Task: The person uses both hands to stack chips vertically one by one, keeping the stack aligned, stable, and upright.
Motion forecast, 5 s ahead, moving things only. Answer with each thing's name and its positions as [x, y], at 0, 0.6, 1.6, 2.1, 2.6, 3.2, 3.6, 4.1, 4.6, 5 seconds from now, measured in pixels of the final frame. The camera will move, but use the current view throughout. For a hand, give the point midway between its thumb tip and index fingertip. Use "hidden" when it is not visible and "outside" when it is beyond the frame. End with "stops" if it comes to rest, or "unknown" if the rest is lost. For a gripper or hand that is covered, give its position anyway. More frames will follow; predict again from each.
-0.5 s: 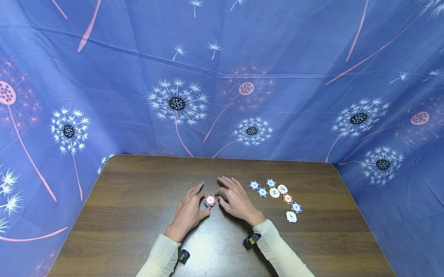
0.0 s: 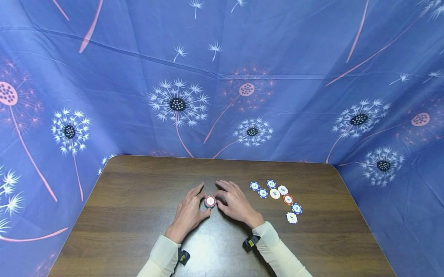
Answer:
right hand: [219, 201] [224, 203] [271, 220] [294, 221] [300, 221] [300, 223] [300, 223] [299, 223] [299, 226] [298, 228]

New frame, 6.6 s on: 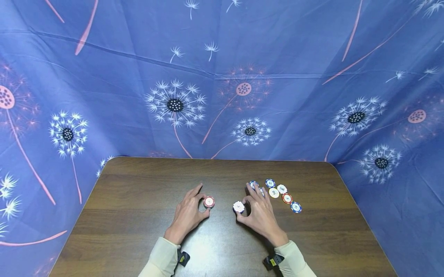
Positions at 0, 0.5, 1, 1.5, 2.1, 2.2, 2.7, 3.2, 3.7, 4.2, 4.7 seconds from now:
white poker chip: [239, 207] [220, 202] [212, 201] stops
right hand: [245, 211] [227, 206] [218, 204] [223, 201] [220, 203] [220, 203] [227, 205] [253, 212] [286, 213] [305, 211] [304, 210]

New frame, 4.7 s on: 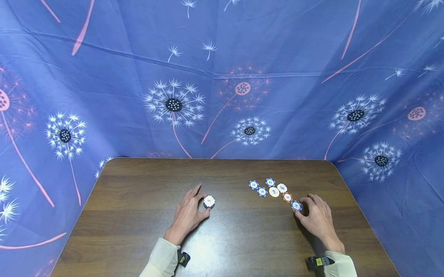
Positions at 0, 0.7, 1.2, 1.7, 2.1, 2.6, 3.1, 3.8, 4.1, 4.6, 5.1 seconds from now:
blue poker chip: [297, 206] [296, 206] [296, 206] [297, 209] [297, 214] [294, 219] [278, 218] [240, 211] [226, 207] [215, 202] [212, 201]
right hand: [304, 209] [305, 212] [304, 212] [305, 215] [305, 220] [302, 225] [285, 223] [248, 216] [234, 211] [222, 205] [220, 203]

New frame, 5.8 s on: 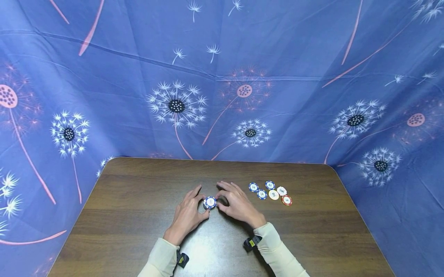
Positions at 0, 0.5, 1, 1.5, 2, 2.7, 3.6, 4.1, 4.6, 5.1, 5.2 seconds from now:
red poker chip: [287, 201] [287, 201] [287, 201] [287, 201] [287, 201] [287, 199] [277, 205] [259, 207] [240, 206] [222, 202] [219, 202]
right hand: [221, 204] [219, 204] [242, 209] [280, 212] [295, 204] [293, 201] [283, 207] [264, 209] [244, 209] [225, 204] [223, 204]

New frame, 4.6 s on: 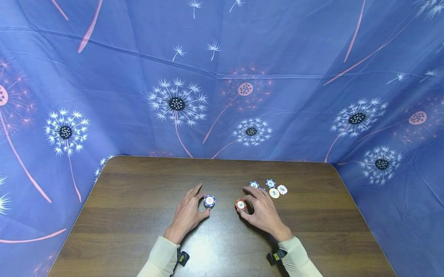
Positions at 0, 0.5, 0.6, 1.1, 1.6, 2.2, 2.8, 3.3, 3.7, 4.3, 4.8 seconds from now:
red poker chip: [241, 205] [223, 201] [220, 200] [212, 199] stops
right hand: [245, 208] [226, 203] [223, 202] [215, 202] [213, 202] [234, 205] [263, 213] [278, 215] [287, 202] [289, 194] [289, 192]

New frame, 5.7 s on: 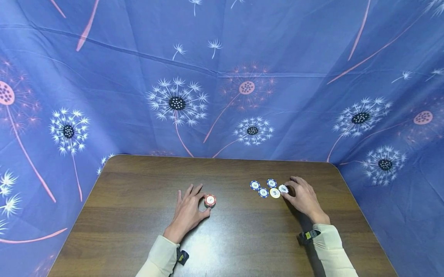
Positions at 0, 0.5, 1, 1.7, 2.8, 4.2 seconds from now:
white poker chip: [284, 189] [285, 191] [289, 197] [274, 208] [224, 202] [210, 200]
right hand: [290, 191] [292, 193] [296, 199] [281, 211] [227, 204] [217, 201]

